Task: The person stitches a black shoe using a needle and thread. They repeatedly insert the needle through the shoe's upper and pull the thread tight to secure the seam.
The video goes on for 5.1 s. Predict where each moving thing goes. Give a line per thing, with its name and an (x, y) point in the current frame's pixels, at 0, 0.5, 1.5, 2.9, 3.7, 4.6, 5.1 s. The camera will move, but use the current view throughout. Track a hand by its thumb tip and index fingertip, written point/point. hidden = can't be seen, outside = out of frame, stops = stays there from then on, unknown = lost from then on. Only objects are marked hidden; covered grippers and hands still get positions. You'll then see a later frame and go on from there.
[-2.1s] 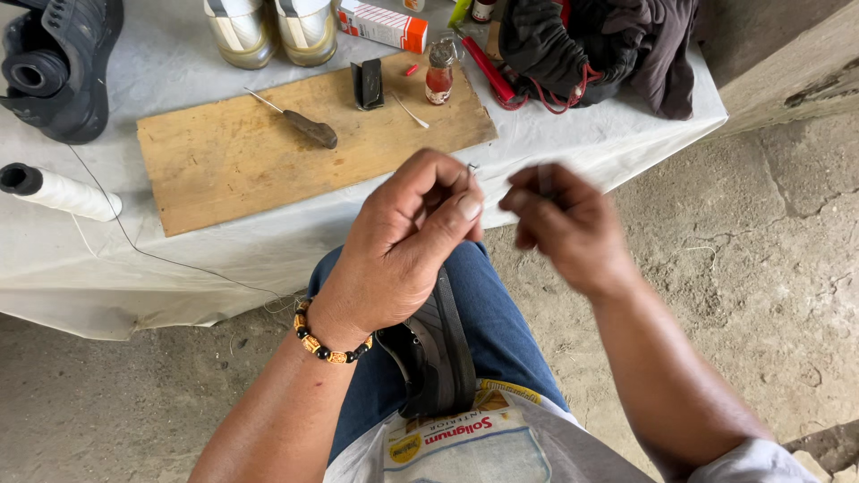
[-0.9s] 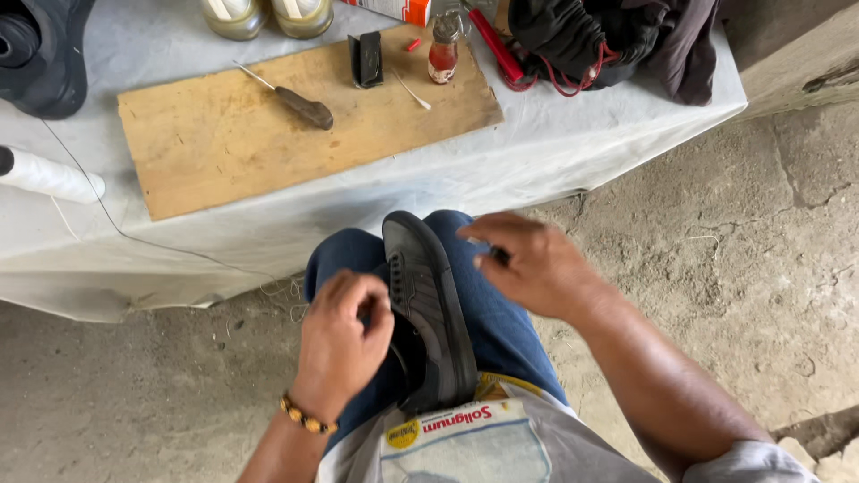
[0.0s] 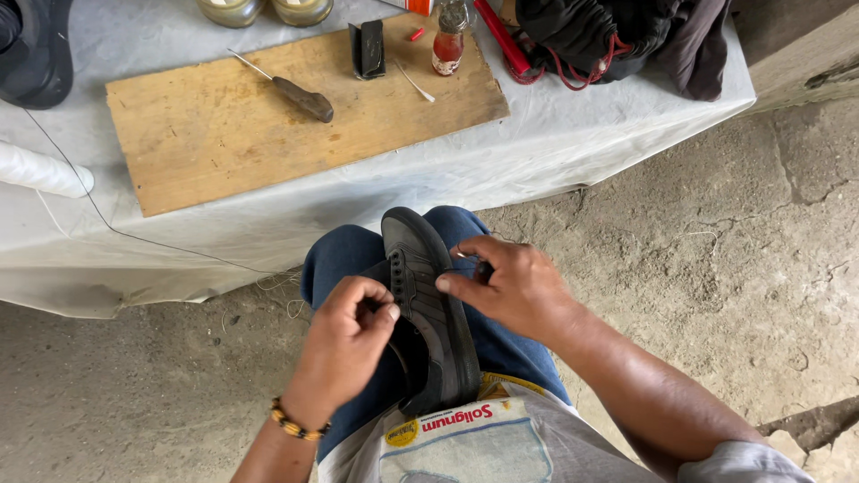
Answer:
stitching awl with dark red handle: (475, 266) (464, 269) (468, 272) (473, 287) (479, 289) (461, 279) (448, 280)
black thread: (400, 303) (376, 302) (366, 290) (272, 261) stops
left hand: (393, 312)/(389, 306) (369, 306)/(346, 300) (349, 284)/(318, 285) (422, 313)/(388, 351) (449, 303)/(442, 293) (451, 309)/(441, 311) (445, 307)/(437, 305)
right hand: (442, 281)/(457, 252) (428, 291)/(465, 281) (435, 294)/(460, 282) (470, 298)/(454, 279) (475, 295)/(456, 276) (473, 286)/(467, 285) (456, 283)/(460, 286)

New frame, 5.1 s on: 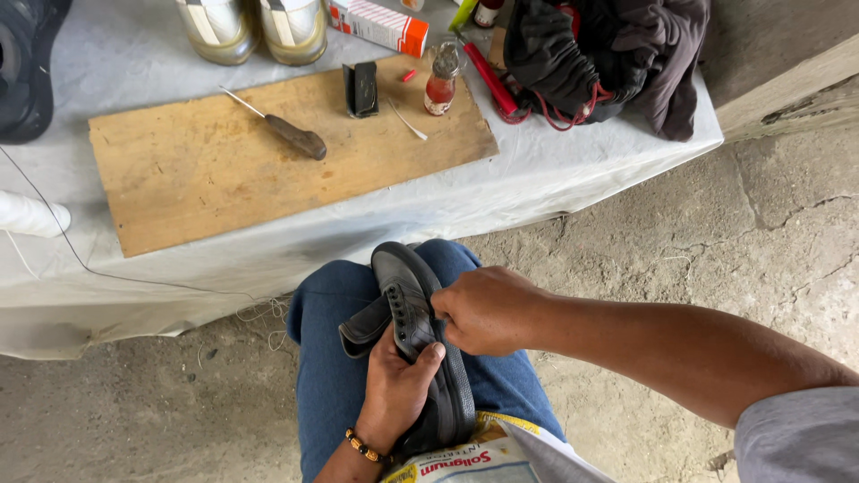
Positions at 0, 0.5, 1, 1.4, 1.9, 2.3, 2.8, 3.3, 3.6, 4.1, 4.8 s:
black sneaker with side stripes: (421, 335) (421, 328) (448, 356) (443, 367) (437, 367) (439, 360) (445, 367) (444, 360) (447, 360) (451, 360) (454, 394)
stitching awl with dark red handle: (442, 319) (448, 310) (461, 306) (465, 307) (467, 310) (468, 310) (456, 313) (461, 311) (488, 297) (501, 300) (459, 307)
black thread: (262, 298) (262, 298) (262, 298) (365, 326) (379, 286) (339, 324) (415, 355) (407, 346) (452, 293) (463, 301) (435, 311)
left hand: (438, 347)/(430, 345) (437, 340)/(433, 327) (414, 357)/(420, 339) (363, 337)/(368, 338) (380, 285)/(385, 276) (330, 342)/(333, 332) (422, 352)/(425, 373) (418, 349)/(429, 336) (415, 347)/(430, 336) (392, 374)/(411, 353) (343, 359)/(340, 332)
right hand: (450, 323)/(453, 325) (452, 318)/(449, 314) (456, 319)/(453, 308) (457, 320)/(454, 308) (459, 322)/(459, 309) (462, 321)/(461, 308) (454, 314)/(471, 314) (450, 319)/(467, 311) (453, 322)/(495, 298) (500, 302)/(488, 316) (461, 311)/(447, 301)

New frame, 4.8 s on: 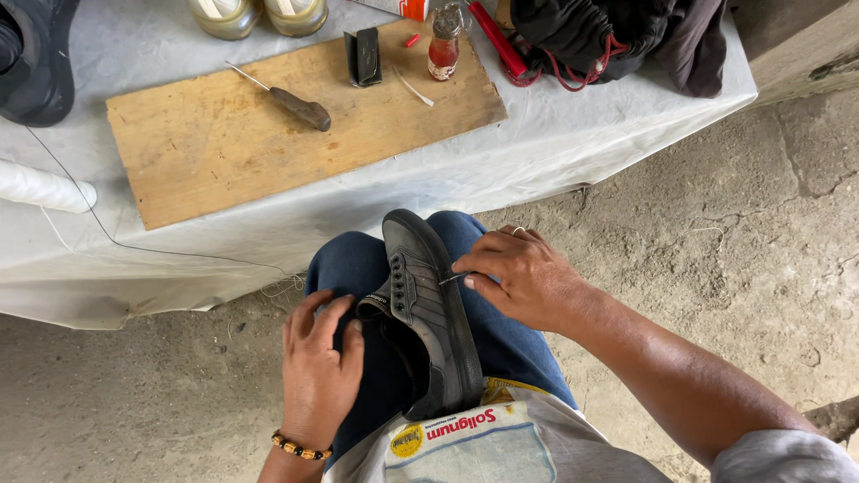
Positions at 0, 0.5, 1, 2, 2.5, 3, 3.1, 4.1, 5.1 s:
stitching awl with dark red handle: (467, 275) (481, 276) (641, 306) (577, 228) (496, 245) (516, 251) (502, 262) (469, 281) (482, 275)
black thread: (446, 280) (456, 273) (528, 254) (481, 240) (461, 146) (488, 227) (466, 245) (402, 313) (367, 301)
left hand: (354, 326)/(351, 301) (371, 311)/(373, 290) (471, 265)/(478, 258) (466, 267)/(483, 266) (477, 204)/(500, 176) (342, 300)/(352, 261) (355, 321)/(360, 283) (400, 334)/(396, 336) (352, 309)/(348, 301)
right hand: (470, 279)/(455, 269) (479, 282)/(474, 283) (682, 321)/(598, 279) (540, 247)/(530, 227) (472, 260)/(452, 212) (503, 249)/(489, 203) (489, 265)/(468, 234) (431, 301)/(471, 283) (450, 296)/(463, 287)

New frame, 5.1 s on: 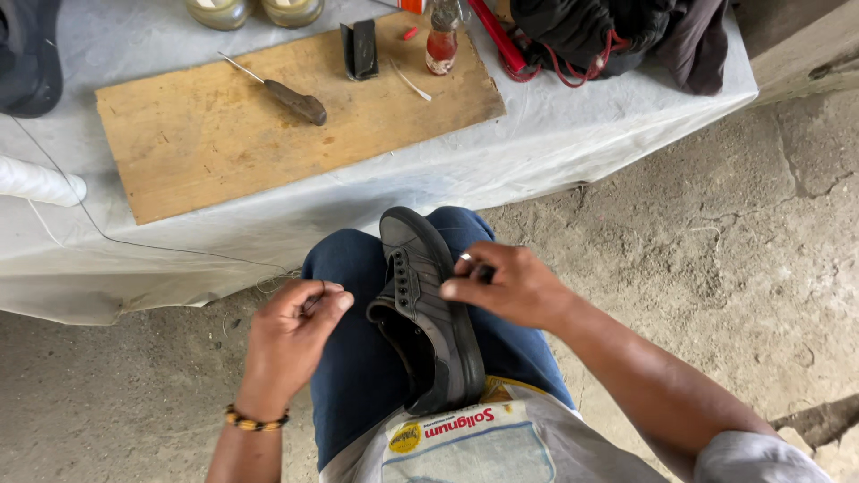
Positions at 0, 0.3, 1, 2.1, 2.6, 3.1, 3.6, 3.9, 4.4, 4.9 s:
stitching awl with dark red handle: (478, 270) (524, 245) (478, 288) (447, 283) (459, 278) (472, 273) (472, 275) (459, 277) (455, 279) (452, 281)
black thread: (362, 295) (466, 243) (277, 261) (277, 261) (277, 261) (277, 261) (386, 288) (403, 300) (427, 331) (418, 318)
left hand: (347, 303)/(342, 295) (383, 322)/(374, 315) (447, 312)/(447, 297) (443, 314)/(441, 301) (441, 313)/(439, 301) (352, 296)/(358, 277) (372, 296)/(374, 295) (394, 304)/(400, 300) (427, 328)/(434, 331) (444, 293)/(442, 280)
right hand: (445, 291)/(458, 281) (516, 246)/(501, 247) (478, 297)/(454, 280) (459, 289)/(458, 289) (449, 295)/(457, 287) (470, 284)/(462, 280) (467, 281)/(459, 277) (464, 280)/(463, 274) (462, 281)/(473, 279) (457, 281)/(476, 281)

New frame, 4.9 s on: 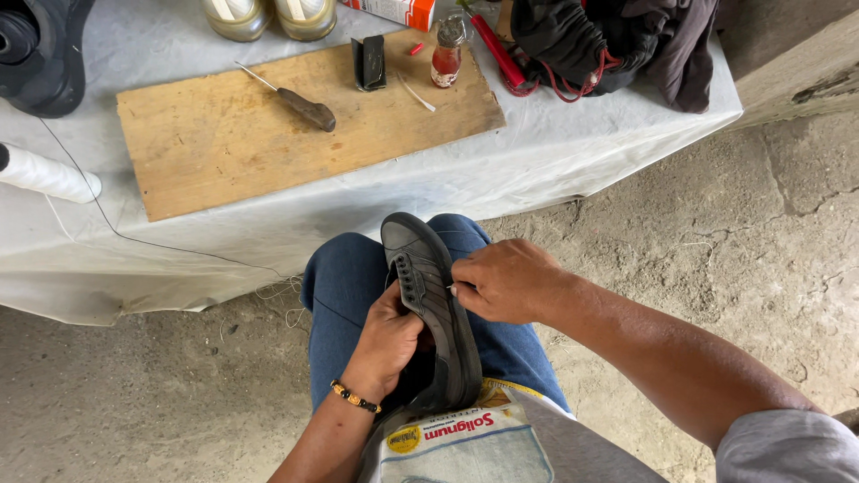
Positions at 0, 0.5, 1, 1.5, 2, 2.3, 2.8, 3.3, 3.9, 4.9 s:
black sneaker with side stripes: (435, 309) (433, 308) (428, 313) (428, 313) (428, 313) (438, 308) (441, 341) (446, 355) stops
stitching awl with dark red handle: (452, 287) (494, 271) (483, 282) (459, 272) (472, 278) (520, 298) (523, 306) (484, 270) (527, 212) (487, 278)
black thread: (419, 322) (464, 265) (454, 285) (440, 277) (449, 285) (475, 271) (483, 288) (486, 261) (477, 201) (447, 265)
left hand: (444, 298)/(442, 285) (416, 314)/(421, 302) (376, 331)/(375, 311) (318, 324)/(316, 308) (372, 315)/(368, 293) (454, 325)/(433, 263) (462, 284)/(468, 272) (468, 273)/(480, 251) (461, 229)/(471, 220) (366, 313)/(368, 311)
right hand: (457, 287)/(475, 288) (456, 296)/(492, 272) (484, 282)/(472, 298) (470, 275)/(455, 267) (473, 283)/(460, 276) (509, 279)/(491, 290) (531, 320)/(494, 307) (453, 283)/(469, 302) (496, 225)/(481, 189) (475, 283)/(453, 253)

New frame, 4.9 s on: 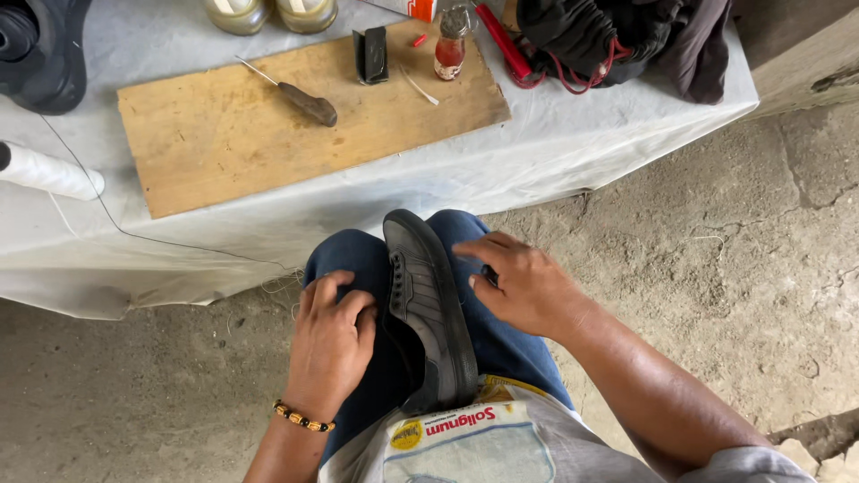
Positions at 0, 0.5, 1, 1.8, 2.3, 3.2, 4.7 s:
stitching awl with dark red handle: (490, 275) (529, 274) (464, 282) (462, 282) (487, 279) (476, 296) hidden
black thread: (450, 262) (445, 273) (390, 311) (371, 294) (347, 289) (368, 288) (368, 288)
left hand: (367, 310)/(370, 308) (341, 315)/(331, 347) (386, 321)/(382, 320) (357, 291)/(328, 313) (328, 287)/(307, 287) (444, 318)/(444, 301) (444, 319)/(439, 319)
right hand: (477, 280)/(455, 249) (522, 260)/(526, 280) (430, 305)/(471, 292) (432, 306)/(467, 298) (452, 293)/(460, 285) (475, 306)/(450, 286) (459, 295)/(467, 299)

